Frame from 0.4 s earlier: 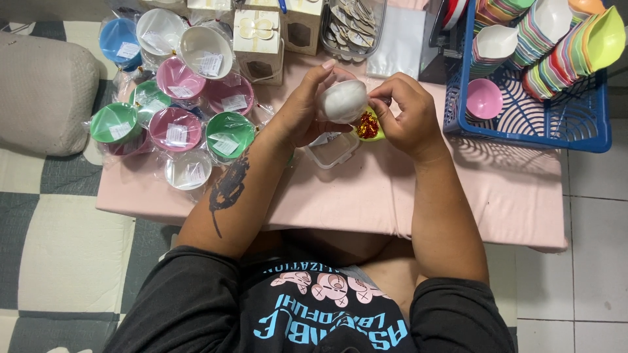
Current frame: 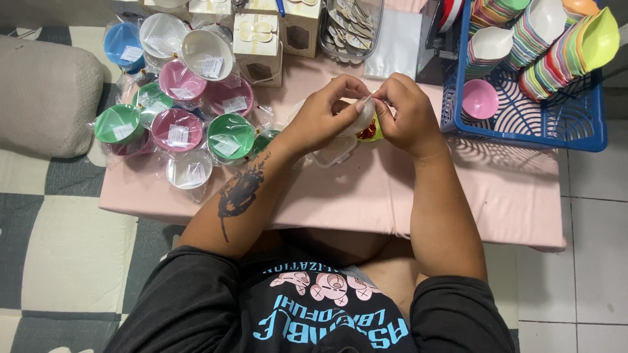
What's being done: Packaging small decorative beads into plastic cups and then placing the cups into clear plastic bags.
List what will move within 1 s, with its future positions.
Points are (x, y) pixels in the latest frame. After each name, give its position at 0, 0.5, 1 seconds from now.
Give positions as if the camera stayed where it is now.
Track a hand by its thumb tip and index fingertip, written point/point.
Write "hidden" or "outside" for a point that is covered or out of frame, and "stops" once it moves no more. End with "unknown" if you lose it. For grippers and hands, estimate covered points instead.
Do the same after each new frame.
white cup in clear plastic bag: (357, 112) (356, 114) (241, 101)
left hand: (364, 106)/(367, 89) (369, 113)/(371, 87) (272, 111)/(247, 76)
right hand: (372, 94)/(376, 95) (373, 96)/(374, 94) (377, 101)/(377, 75)

